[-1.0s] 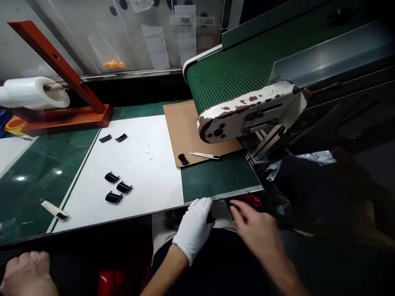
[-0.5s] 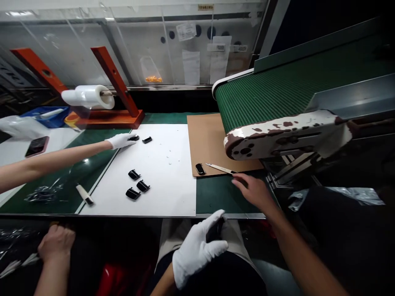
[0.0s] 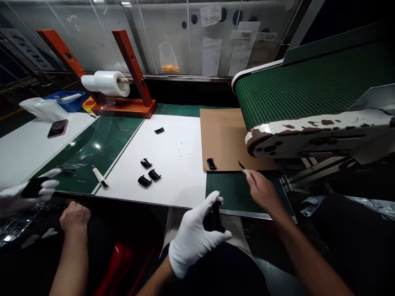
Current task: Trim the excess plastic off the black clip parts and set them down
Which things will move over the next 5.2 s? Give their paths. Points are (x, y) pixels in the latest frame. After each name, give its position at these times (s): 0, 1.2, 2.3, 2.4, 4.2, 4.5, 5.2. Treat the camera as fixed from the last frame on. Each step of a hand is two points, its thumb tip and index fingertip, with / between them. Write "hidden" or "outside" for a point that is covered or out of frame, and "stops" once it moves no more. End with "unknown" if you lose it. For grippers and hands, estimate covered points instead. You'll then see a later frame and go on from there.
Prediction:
white-handled trimming knife: (246, 173) (244, 225) hidden hidden (258, 254) (269, 236) (268, 222)
black plastic clip: (214, 219) (238, 237) (241, 238) (241, 239) (208, 187) stops
black plastic clip: (212, 164) (212, 164) (212, 164) (212, 164) (214, 164) (224, 174) (260, 232)
left hand: (231, 236)/(218, 192) (125, 178)/(132, 174) (256, 262)/(238, 203) (256, 258)/(237, 203) (220, 164)/(217, 157) (231, 185)/(224, 158) (276, 261)/(258, 196)
right hand: (246, 175)/(242, 173) (231, 273)/(247, 232) (241, 277)/(253, 243) (240, 274)/(253, 246) (260, 233)/(243, 236) (265, 231)/(254, 233) (252, 260)/(268, 234)

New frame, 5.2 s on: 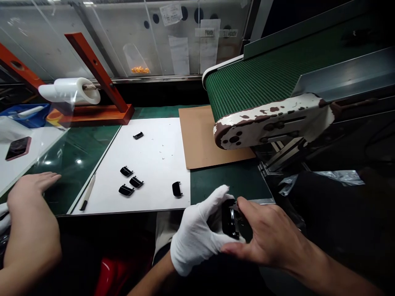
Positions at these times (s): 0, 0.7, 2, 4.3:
white-handled trimming knife: (236, 209) hidden (247, 247) (314, 255)
black plastic clip: (230, 220) (227, 219) (194, 190) (185, 182)
left hand: (243, 243)/(226, 187) (236, 237)/(221, 193) (184, 199)/(179, 181) (259, 228)/(308, 213)
right hand: (221, 248)/(240, 220) (223, 242)/(235, 221) (244, 220)/(229, 232) (268, 241)/(259, 235)

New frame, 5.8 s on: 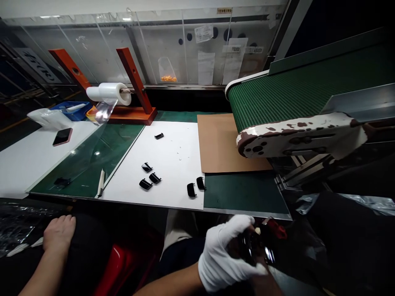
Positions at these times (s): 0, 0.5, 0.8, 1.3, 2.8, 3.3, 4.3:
white-handled trimming knife: (282, 248) (264, 249) (280, 255) hidden (298, 239) (295, 229) (272, 231)
black plastic clip: (242, 246) (237, 245) (234, 237) (254, 208) (227, 163) stops
black plastic clip: (277, 249) (266, 246) (261, 245) (276, 222) (286, 215) (265, 211) (243, 227)
black plastic sprue: (254, 246) (250, 246) (248, 242) (264, 215) (274, 223) (277, 223) (251, 226)
left hand: (269, 270)/(256, 224) (237, 258)/(239, 243) (245, 250)/(248, 232) (273, 232)/(260, 195) unknown

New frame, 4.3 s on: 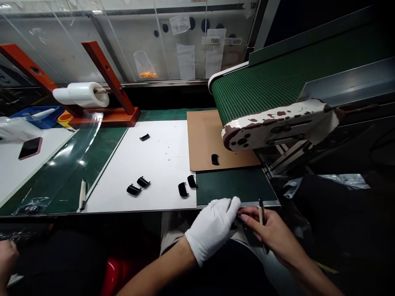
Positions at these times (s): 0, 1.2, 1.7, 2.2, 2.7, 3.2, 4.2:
white-handled trimming knife: (262, 220) hidden (265, 225) (253, 220) hidden hidden hidden
black plastic clip: (235, 220) (232, 210) (246, 223) (248, 232) (247, 231) stops
left hand: (235, 228)/(240, 201) (239, 225)/(234, 187) (264, 249)/(244, 189) (264, 259)/(249, 194) (265, 256)/(243, 195) (262, 255)/(244, 198) (266, 262)/(245, 194)
right hand: (239, 217)/(236, 214) (344, 212)/(367, 212) (247, 264)/(265, 240) (242, 270)/(247, 225) (244, 268)/(247, 221) (244, 266)/(251, 228) (246, 273)/(253, 227)

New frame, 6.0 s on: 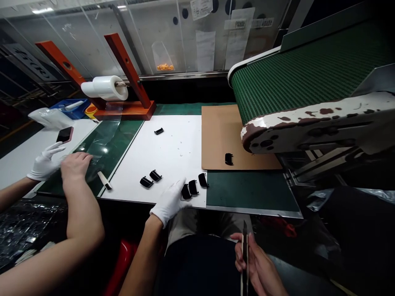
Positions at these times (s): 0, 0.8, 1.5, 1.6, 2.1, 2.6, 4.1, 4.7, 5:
white-handled trimming knife: (244, 257) (262, 247) (278, 224) (278, 226) hidden hidden hidden hidden hidden
black plastic clip: (229, 159) (229, 160) (269, 231) (272, 236) (270, 241) (265, 238) (246, 230) (248, 230) (249, 231)
left hand: (190, 202)/(187, 177) (234, 163)/(235, 157) (289, 273)/(271, 195) (291, 276)/(275, 199) (281, 275)/(275, 205) (282, 269)/(268, 207) (266, 251)/(250, 203) (270, 254)/(254, 202) (264, 250)/(255, 205)
right hand: (250, 233)/(234, 237) (264, 236)/(250, 233) (257, 270)/(280, 239) (257, 274)/(278, 237) (264, 281)/(270, 235) (270, 278)/(268, 236) (255, 260)/(258, 235) (256, 264)/(256, 231) (257, 262)/(255, 230)

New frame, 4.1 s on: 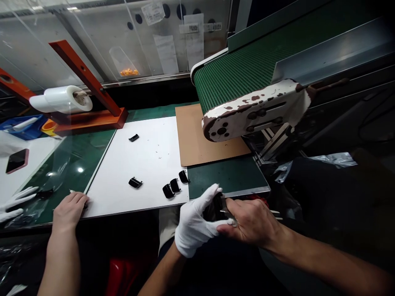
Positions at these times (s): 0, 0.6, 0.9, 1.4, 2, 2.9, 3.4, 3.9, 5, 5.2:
white-handled trimming knife: hidden hidden hidden hidden (253, 216) (233, 216) (226, 206) (214, 150) (218, 150) (218, 150)
black plastic clip: (215, 209) (215, 208) (217, 209) (218, 206) (210, 201) (202, 191) (187, 186) (182, 190) (180, 232) (182, 236)
left hand: (232, 222)/(217, 186) (233, 223)/(218, 184) (230, 222)/(220, 186) (231, 218)/(219, 182) (222, 205)/(209, 179) (214, 216)/(195, 171) (198, 198)/(181, 166) (194, 201)/(174, 168) (187, 236)/(184, 220) (185, 234)/(185, 223)
right hand: (218, 229)/(229, 212) (217, 231)/(226, 208) (218, 230)/(226, 208) (223, 226)/(231, 222) (230, 206)/(231, 213) (211, 196)/(213, 202) (202, 175)/(203, 182) (209, 166)/(212, 166) unknown

